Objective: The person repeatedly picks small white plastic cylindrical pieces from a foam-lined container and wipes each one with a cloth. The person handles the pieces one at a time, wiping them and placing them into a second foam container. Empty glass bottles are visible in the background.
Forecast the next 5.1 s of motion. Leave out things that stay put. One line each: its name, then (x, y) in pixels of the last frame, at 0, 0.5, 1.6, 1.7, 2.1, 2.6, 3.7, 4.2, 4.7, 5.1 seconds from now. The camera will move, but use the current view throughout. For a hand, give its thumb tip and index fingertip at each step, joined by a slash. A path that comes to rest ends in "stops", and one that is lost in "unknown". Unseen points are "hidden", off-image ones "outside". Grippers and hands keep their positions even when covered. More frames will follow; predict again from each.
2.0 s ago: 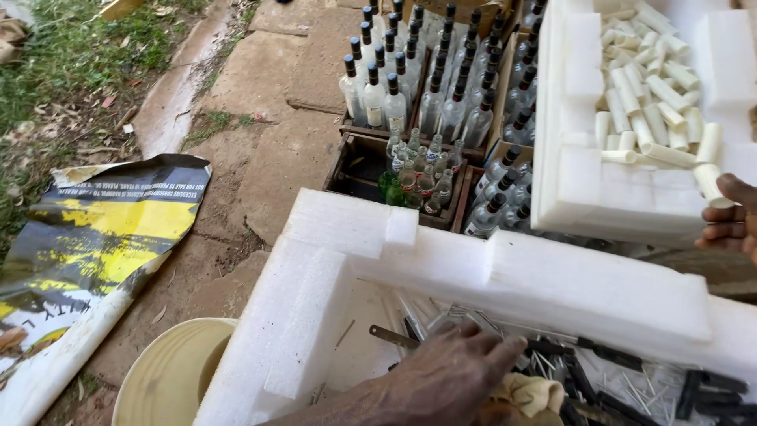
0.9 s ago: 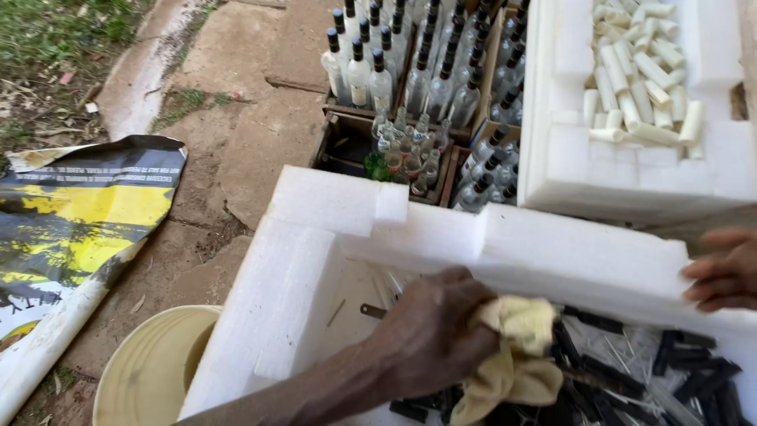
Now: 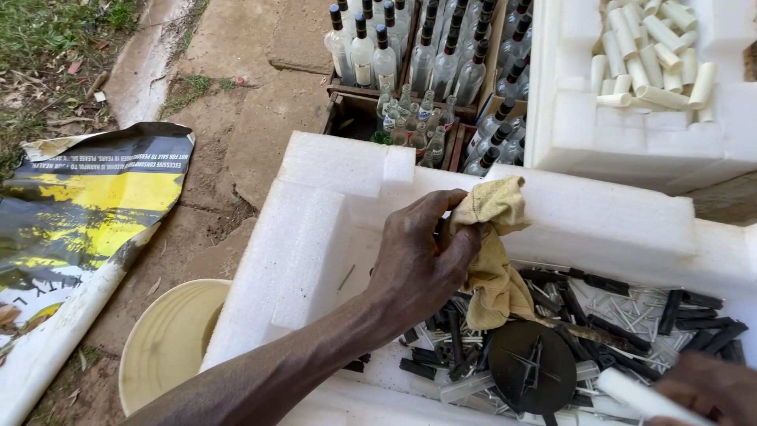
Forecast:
yellow cloth: (492, 248) (522, 306) (493, 321) (496, 320) (615, 293) (523, 293) (517, 331) (528, 340) (511, 354) (535, 338)
white plastic tube: (645, 399) (542, 247) (488, 245) (490, 244) (499, 239) (492, 266) (500, 268) (506, 270) (512, 281) (526, 277)
left hand: (474, 224)/(480, 202) (540, 311)/(545, 234) (491, 230)/(486, 218) (497, 233)/(488, 223) (488, 248)/(475, 228) (513, 285)/(526, 279) (493, 223)/(481, 268) (507, 233)/(497, 268) (535, 270)/(511, 276) (527, 311)/(533, 239)
right hand: (653, 410)/(660, 419) (558, 288)/(533, 249) (509, 369)/(498, 335) (519, 355)/(513, 348) (662, 238)/(658, 228) (530, 336)/(526, 258) (536, 332)/(530, 263) (548, 310)/(518, 292) (512, 328)/(491, 286) (546, 286)/(524, 292)

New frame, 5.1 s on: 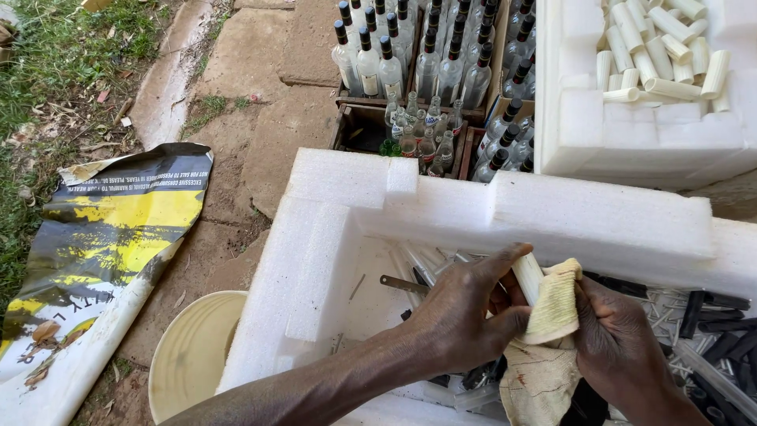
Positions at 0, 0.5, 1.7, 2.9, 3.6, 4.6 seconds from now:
yellow cloth: (544, 343) (536, 341) (556, 343) (573, 344) (548, 362) (540, 358)
white plastic tube: (531, 280) (530, 277) hidden (552, 309) hidden hidden
left hand: (530, 315)/(534, 243) (538, 321)/(514, 234) (554, 393)/(559, 271) (556, 386)/(558, 273) (554, 386)/(556, 275) (542, 382)/(540, 288)
right hand: (553, 290)/(532, 297) (559, 312)/(538, 267) (555, 292)/(518, 279) (543, 272)/(509, 266) (537, 303)/(524, 270) (525, 301)/(504, 269)

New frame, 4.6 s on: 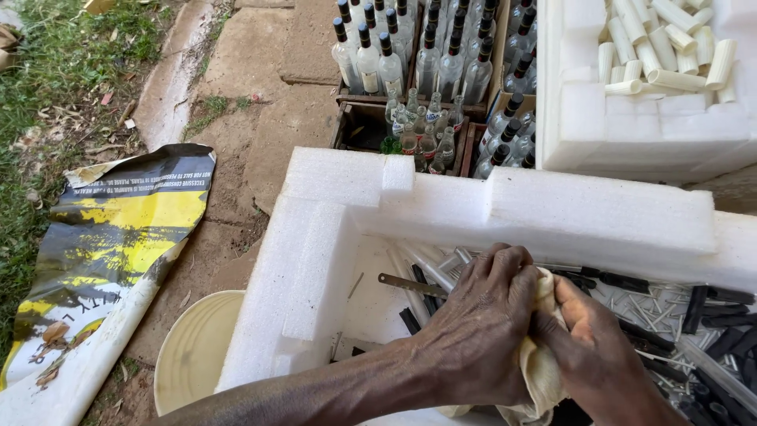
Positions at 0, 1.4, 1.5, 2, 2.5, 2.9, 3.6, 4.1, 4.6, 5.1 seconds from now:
yellow cloth: (541, 355) (572, 344) (571, 342) (542, 360) (570, 339) (542, 353) (562, 347) (553, 356) (547, 347) (547, 363)
white plastic tube: hidden (548, 332) (542, 329) (539, 322) (535, 316) (537, 317) (540, 319) hidden hidden hidden
left hand: (542, 380)/(540, 284) (567, 401)/(560, 272) (565, 400)/(560, 268) (551, 374)/(533, 283) (560, 388)/(552, 264) (553, 367)/(529, 286) (561, 385)/(544, 268) (561, 386)/(554, 283) (561, 383)/(538, 275) (560, 397)/(556, 285)
right hand: (526, 298)/(505, 265) (569, 259)/(523, 268) (565, 260)/(518, 265) (523, 300)/(501, 278) (565, 262)/(518, 269) (520, 302)/(497, 278) (557, 268)/(512, 280) (543, 273)/(499, 268) (539, 275)/(505, 268) (538, 289)/(511, 286)

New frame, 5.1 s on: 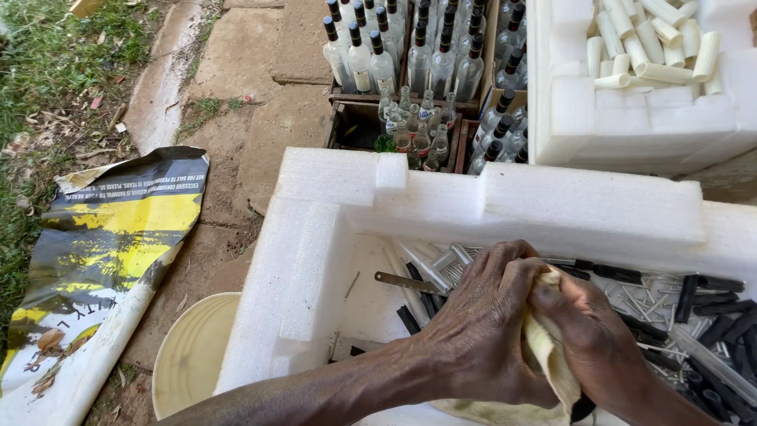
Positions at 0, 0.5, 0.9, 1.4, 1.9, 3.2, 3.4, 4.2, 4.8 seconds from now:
yellow cloth: (544, 355) (554, 357) (517, 367) (539, 331) (542, 284) (531, 301) (523, 272) (528, 273) (528, 282)
white plastic tube: hidden (536, 314) (496, 265) (582, 206) (680, 70) (687, 57) stops
white plastic tube: hidden hidden hidden hidden hidden (650, 407) (650, 407) (652, 402) (700, 409)
left hand: (557, 388)/(551, 277) (557, 373)/(536, 259) (532, 314)/(488, 202) (559, 331)/(508, 204) (553, 320)/(548, 275) (502, 286)/(512, 275) (490, 266)/(486, 264) (513, 286)/(513, 266) (515, 292)/(515, 280)
right hand: (534, 283)/(507, 280) (559, 264)/(526, 287) (551, 337)/(538, 271) (577, 249)/(559, 231) (677, 71)/(673, 90) (709, 308)/(691, 302) (711, 350)/(700, 347) outside/(652, 392) outside/(690, 405)

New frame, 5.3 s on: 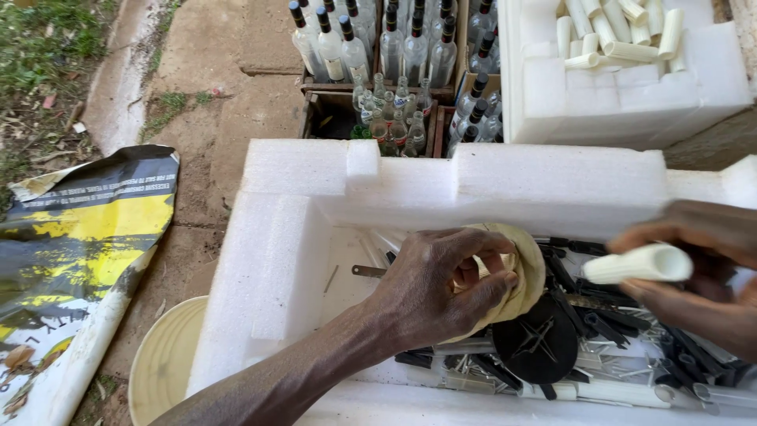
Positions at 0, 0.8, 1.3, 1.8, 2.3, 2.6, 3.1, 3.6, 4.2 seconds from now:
yellow cloth: (503, 272) (491, 300) (507, 282) (509, 269) (521, 235) (507, 290) (512, 278) (510, 286) (527, 281)
white plastic tube: (639, 265) (518, 283) (472, 258) (491, 270) (544, 325) (484, 245) (528, 309) (528, 294) (528, 275)
left hand: (508, 275)/(514, 256) (522, 339)/(518, 206) (480, 310)/(480, 186) (507, 325)/(486, 179) (550, 381)/(536, 219) (514, 301)/(471, 168) (544, 344)/(520, 196) (532, 323)/(496, 184) (553, 342)/(517, 197)
right hand: (624, 289)/(616, 265) (523, 237)/(489, 252) (542, 264)/(541, 279) (528, 291)/(512, 268) (544, 218)/(516, 222) (509, 252)/(471, 255) (512, 236)/(485, 247) (497, 264)/(453, 268) (528, 227)/(490, 230)

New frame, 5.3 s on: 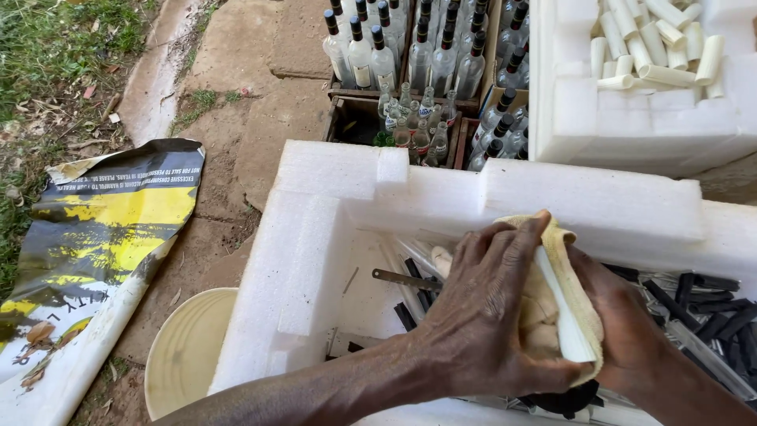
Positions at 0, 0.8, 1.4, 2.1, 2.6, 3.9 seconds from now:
yellow cloth: (550, 298) (532, 311) (537, 327) (531, 310) (515, 307) (514, 329)
white plastic tube: (563, 303) hidden hidden (526, 263) hidden hidden
left hand: (574, 371)/(545, 213) (549, 357)/(526, 208) (540, 368)/(556, 232) (535, 337)/(514, 190) (525, 332)/(524, 194) (512, 331)/(536, 202)
right hand: (558, 243)/(513, 245) (516, 299)/(490, 312) (522, 274)/(491, 265) (531, 290)/(492, 292) (506, 294)/(476, 310) (490, 296)/(466, 307)

